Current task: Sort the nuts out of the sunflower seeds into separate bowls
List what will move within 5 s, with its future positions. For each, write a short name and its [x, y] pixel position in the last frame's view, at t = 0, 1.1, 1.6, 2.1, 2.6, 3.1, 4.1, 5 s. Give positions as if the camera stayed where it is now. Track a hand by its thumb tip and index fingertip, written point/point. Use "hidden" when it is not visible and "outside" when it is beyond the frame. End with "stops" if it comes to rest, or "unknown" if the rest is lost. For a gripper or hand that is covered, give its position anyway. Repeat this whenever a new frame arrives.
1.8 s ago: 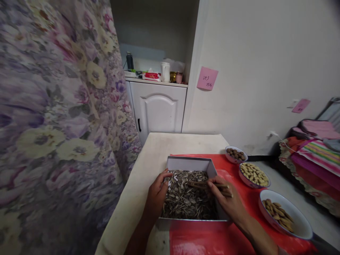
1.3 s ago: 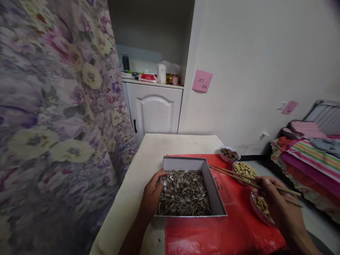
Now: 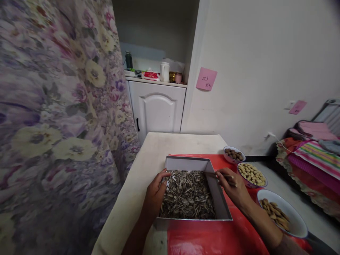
pair of wooden chopsticks: [219, 177] [212, 178] [252, 182] [243, 177] [207, 175] [216, 178] [219, 188] [213, 190]
right hand: [217, 173]/[216, 177] [211, 174]/[211, 178] [261, 178]/[255, 178] [249, 173]/[243, 173] [208, 171]/[207, 174] [221, 172]/[217, 175] [221, 182]/[217, 187] [213, 185]/[211, 191]

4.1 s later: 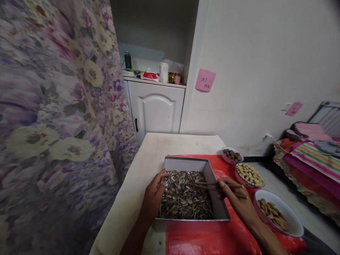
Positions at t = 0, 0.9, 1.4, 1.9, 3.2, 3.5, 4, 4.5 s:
grey box of sunflower seeds: [189, 191] [189, 191] [189, 190] [190, 189] [192, 189] [192, 189] [180, 190] [188, 193]
pair of wooden chopsticks: [218, 188] [211, 190] [236, 192] [263, 193] [248, 198] [251, 191] [247, 187] [233, 196]
left hand: [166, 182]/[169, 175] [166, 182]/[170, 175] [166, 181]/[169, 175] [167, 183]/[169, 178] [182, 196]/[180, 195] [169, 192]/[164, 182] [159, 190]/[153, 187] [158, 193]/[155, 192]
right hand: [219, 182]/[216, 187] [211, 185]/[210, 191] unknown

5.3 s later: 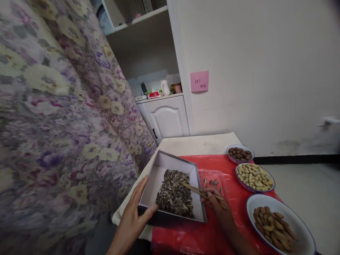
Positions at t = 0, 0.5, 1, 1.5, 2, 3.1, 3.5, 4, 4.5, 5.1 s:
pair of wooden chopsticks: [202, 194] [202, 194] [208, 191] [201, 199] [203, 197] [198, 199] [230, 186] [204, 195] [196, 200] [206, 194]
left hand: [153, 202]/[146, 179] [157, 213]/[154, 215] [161, 215]/[156, 217] [161, 215]/[160, 217] stops
right hand: [208, 193]/[204, 194] [208, 191]/[204, 193] [214, 188]/[210, 189] [207, 197]/[201, 198] [210, 195]/[204, 199] [204, 199]/[200, 202] [234, 186]/[230, 183] [211, 197]/[205, 195] [201, 201]/[195, 200] [211, 195]/[205, 195]

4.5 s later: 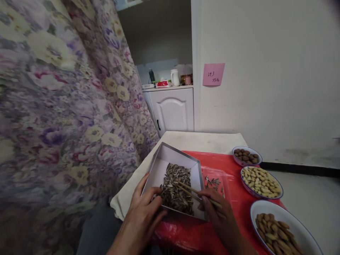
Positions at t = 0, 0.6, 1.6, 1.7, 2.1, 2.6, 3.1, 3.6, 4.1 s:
pair of wooden chopsticks: [199, 197] [211, 193] [205, 196] [205, 194] [210, 194] [211, 192] [211, 195] [215, 193] [245, 190]
right hand: [204, 198]/[198, 197] [217, 194]/[210, 193] [209, 196]/[204, 199] [210, 197]/[204, 199] [214, 194]/[208, 193] [217, 191]/[212, 196] [216, 194]/[211, 198] [220, 191]/[215, 197] [253, 190]/[247, 185]

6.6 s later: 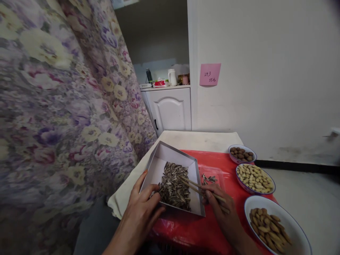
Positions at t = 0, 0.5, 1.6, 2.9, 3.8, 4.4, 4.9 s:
pair of wooden chopsticks: [202, 191] [202, 191] [212, 189] [205, 189] [211, 188] [231, 183] [242, 190]
right hand: [208, 193]/[201, 192] [206, 190]/[200, 190] [218, 187]/[210, 185] [207, 190]/[202, 189] [215, 186]/[211, 189] [240, 183]/[234, 178] [254, 186]/[245, 183]

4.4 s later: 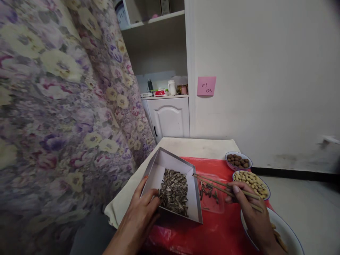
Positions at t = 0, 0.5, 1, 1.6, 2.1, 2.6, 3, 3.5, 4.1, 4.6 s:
pair of wooden chopsticks: [227, 188] [237, 195] [219, 196] [205, 195] [209, 194] [210, 194] [209, 195] [214, 193] [216, 196] [207, 198]
left hand: [153, 208]/[158, 209] [155, 206]/[155, 211] [154, 208]/[154, 213] [151, 202]/[150, 206] [155, 206]/[154, 207] stops
right hand: [234, 188]/[229, 184] [247, 191]/[239, 188] [224, 191]/[219, 193] [208, 193]/[202, 195] [213, 189]/[208, 194] [215, 188]/[211, 193] [213, 190]/[209, 194] [220, 189]/[215, 191] [221, 192]/[216, 193] [210, 193]/[205, 198]

